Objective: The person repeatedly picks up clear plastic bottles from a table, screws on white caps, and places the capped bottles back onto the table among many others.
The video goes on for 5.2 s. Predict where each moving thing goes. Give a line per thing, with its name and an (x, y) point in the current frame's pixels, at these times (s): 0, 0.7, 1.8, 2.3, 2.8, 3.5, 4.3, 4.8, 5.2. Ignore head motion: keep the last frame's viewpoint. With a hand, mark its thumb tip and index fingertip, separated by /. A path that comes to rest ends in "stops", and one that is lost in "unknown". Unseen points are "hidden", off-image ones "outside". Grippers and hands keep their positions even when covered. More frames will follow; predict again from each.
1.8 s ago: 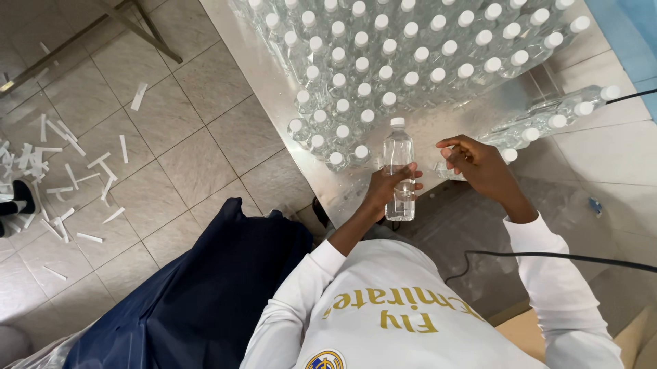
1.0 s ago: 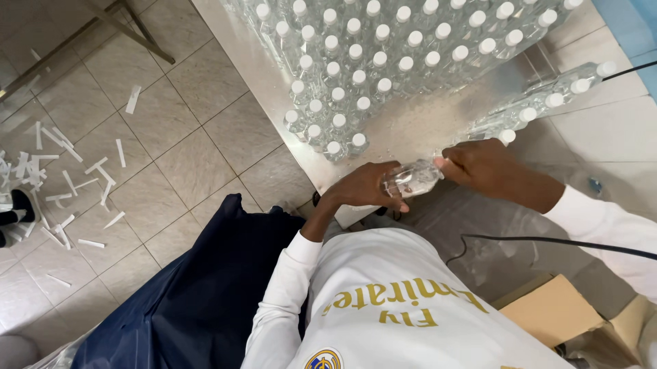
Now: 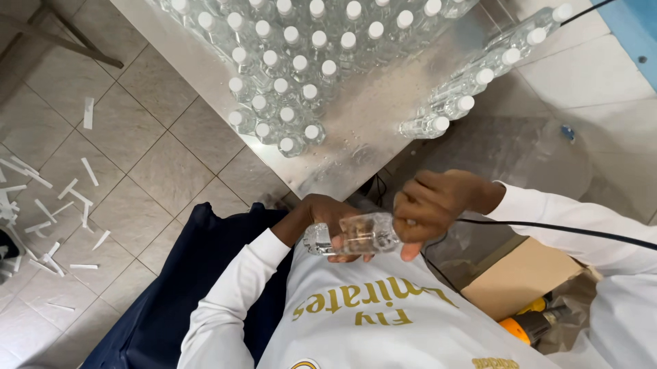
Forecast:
clear plastic bottle with white cap: (357, 235) (385, 186) hidden hidden (382, 159) stops
clear plastic bottle with white cap: (313, 136) (313, 136) (313, 136) (323, 160) (331, 150) (333, 151) (362, 176) (351, 203) (367, 237)
left hand: (333, 249)/(365, 262) (382, 189)/(388, 172) (323, 188)/(314, 173) (330, 191)/(311, 157) (340, 145)/(343, 138) (350, 152)/(348, 139) (355, 206)/(354, 166) (355, 228)/(372, 203) (358, 252)/(399, 254)
right hand: (407, 263)/(406, 220) (427, 190)/(425, 195) (369, 137)/(375, 117) (325, 162)/(327, 147) (372, 121)/(368, 97) (377, 123)/(369, 107) (390, 150)/(411, 177) (404, 173)/(417, 168) (428, 242)/(442, 218)

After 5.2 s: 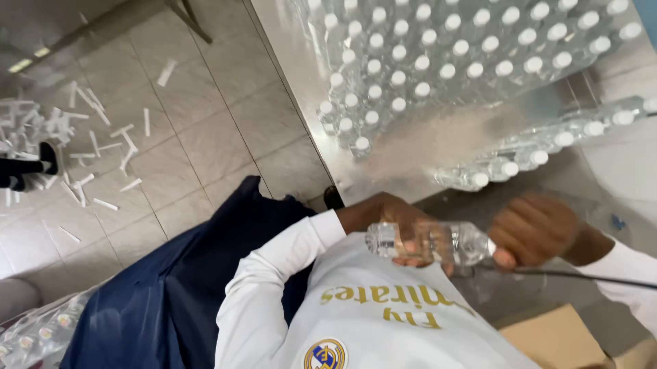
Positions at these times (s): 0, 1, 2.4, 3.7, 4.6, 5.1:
clear plastic bottle with white cap: (429, 243) (430, 208) hidden (438, 191) stops
clear plastic bottle with white cap: (360, 148) (360, 148) (378, 177) (386, 190) (401, 238) (414, 190)
left hand: (412, 256)/(448, 272) (427, 230)/(430, 191) (392, 199)/(385, 160) (387, 208)/(404, 195) (396, 247)/(411, 265) (423, 204)/(411, 177)
right hand: (500, 258)/(512, 244) (449, 208)/(452, 197) (380, 161)/(383, 152) (440, 184)/(439, 168) (444, 251)/(464, 225) (463, 162)/(470, 192)

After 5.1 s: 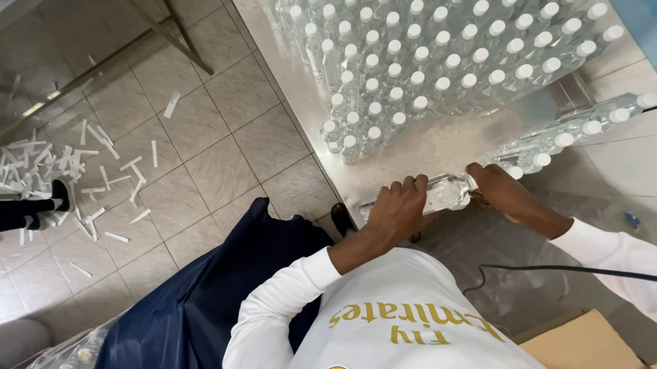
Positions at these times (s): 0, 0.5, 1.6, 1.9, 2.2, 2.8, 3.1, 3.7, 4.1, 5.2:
clear plastic bottle with white cap: (421, 198) (407, 234) (411, 181) (425, 179) (415, 201) (421, 209) (418, 209) (420, 215) stops
clear plastic bottle with white cap: (372, 140) (372, 140) (372, 140) (372, 140) (372, 140) (372, 140) (372, 140) (368, 149) (394, 165) (392, 166)
left hand: (431, 211)/(417, 185) (407, 249)/(419, 248) (419, 195)/(417, 162) (426, 205)/(411, 177) (415, 229)/(416, 196) (362, 198)/(354, 184) (361, 166)/(340, 152) (371, 181)/(363, 174) (411, 184)/(409, 164) (400, 164)/(409, 163)
right hand: (467, 166)/(477, 196) (460, 242)/(479, 207) (459, 156)/(469, 173) (467, 154)/(453, 152) (427, 206)/(422, 191) (433, 224)/(438, 213) (439, 225)/(439, 207) (372, 146)/(376, 134) (417, 133)/(407, 115) (447, 136)/(432, 126)

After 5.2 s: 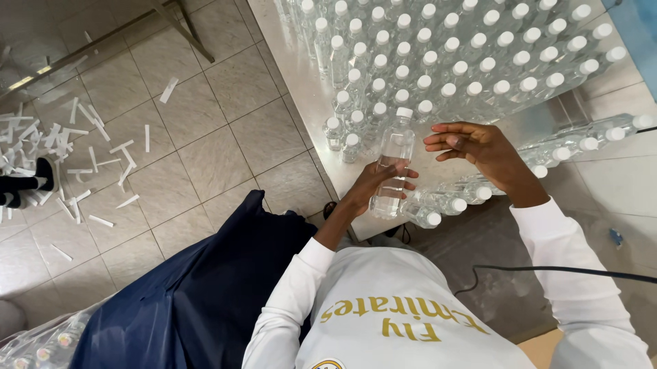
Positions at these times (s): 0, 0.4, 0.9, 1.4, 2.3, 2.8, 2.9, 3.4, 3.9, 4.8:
clear plastic bottle with white cap: (393, 165) (397, 170) (415, 195) (423, 203) (402, 231) (402, 260) (398, 255) (425, 183) (398, 185) (394, 224)
left hand: (400, 164)/(408, 164) (401, 182)/(410, 172) (406, 217)/(410, 201) (407, 228)/(409, 202) (399, 245)/(414, 249) (393, 265)/(410, 283) (391, 255)/(415, 274) (420, 203)/(415, 181) (410, 200)/(409, 166) (328, 195)/(325, 187)
right hand: (449, 140)/(434, 129) (462, 135)/(455, 111) (447, 166)/(430, 154) (456, 185)/(438, 188) (459, 228)/(474, 215) (456, 280)/(472, 252) (458, 259)/(469, 247) (477, 160)/(478, 176) (443, 181)/(438, 163) (401, 232)/(409, 220)

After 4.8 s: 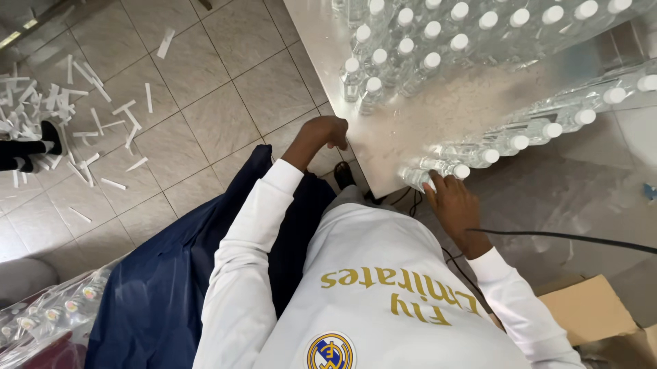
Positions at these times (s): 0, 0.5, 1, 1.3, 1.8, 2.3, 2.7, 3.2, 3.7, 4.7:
clear plastic bottle with white cap: (416, 178) (417, 163) (415, 137) (413, 120) stops
clear plastic bottle with white cap: (370, 95) (370, 95) (370, 95) (358, 93) (404, 61) outside outside outside outside outside
left hand: (344, 150)/(340, 142) (317, 89)/(313, 92) (311, 19)/(324, 27) (333, 45)/(350, 39) (411, 55)/(420, 67) outside outside outside outside outside
right hand: (423, 187)/(432, 174) (411, 185)/(430, 171) (354, 91)/(375, 85) (350, 91)/(366, 90) (493, 13)/(500, 4) (445, 3)/(435, 6) outside outside/(353, 9) outside outside

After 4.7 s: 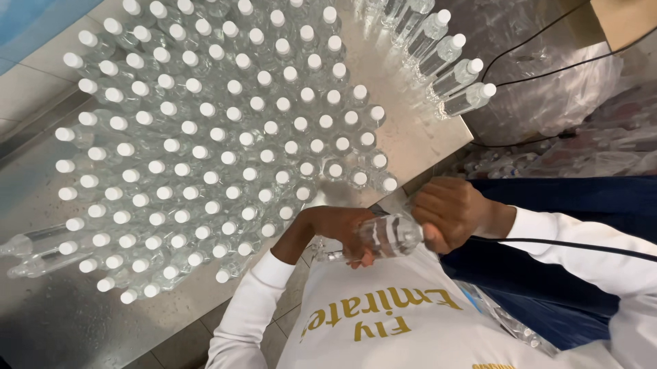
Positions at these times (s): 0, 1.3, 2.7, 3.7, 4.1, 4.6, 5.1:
clear plastic bottle with white cap: (375, 239) (420, 231) (394, 182) (411, 197) (418, 211) (400, 210) (391, 241)
left hand: (366, 264)/(376, 258) (415, 263)/(427, 242) (410, 209)/(399, 181) (438, 230)/(406, 188) (442, 229)/(407, 196) (416, 232)/(417, 195) (369, 238)/(425, 238)
right hand: (424, 232)/(428, 226) (476, 258)/(490, 225) (443, 134)/(442, 95) (449, 154)/(393, 161) (441, 172)/(405, 181) (445, 155)/(405, 140) (434, 205)/(386, 212)

